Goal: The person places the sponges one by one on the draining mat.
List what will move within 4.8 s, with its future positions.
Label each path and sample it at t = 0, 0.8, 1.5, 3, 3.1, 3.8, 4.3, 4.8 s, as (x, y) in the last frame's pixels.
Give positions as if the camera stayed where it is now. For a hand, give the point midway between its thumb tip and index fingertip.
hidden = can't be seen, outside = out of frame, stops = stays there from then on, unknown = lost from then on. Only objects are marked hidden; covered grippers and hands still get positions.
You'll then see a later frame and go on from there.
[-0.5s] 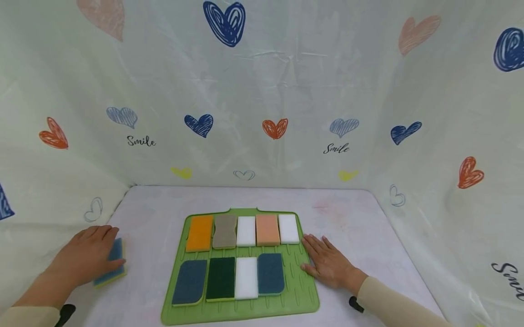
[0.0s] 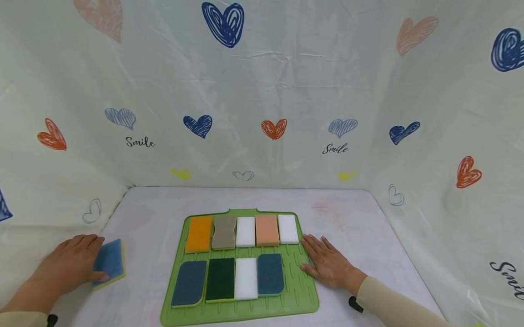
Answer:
light blue and yellow sponge: (109, 263) (108, 261) (117, 249) (176, 216) (183, 216) (236, 224) (281, 245) (301, 269)
left hand: (96, 264) (97, 267) (105, 256) (167, 220) (174, 220) (229, 228) (276, 247) (297, 271)

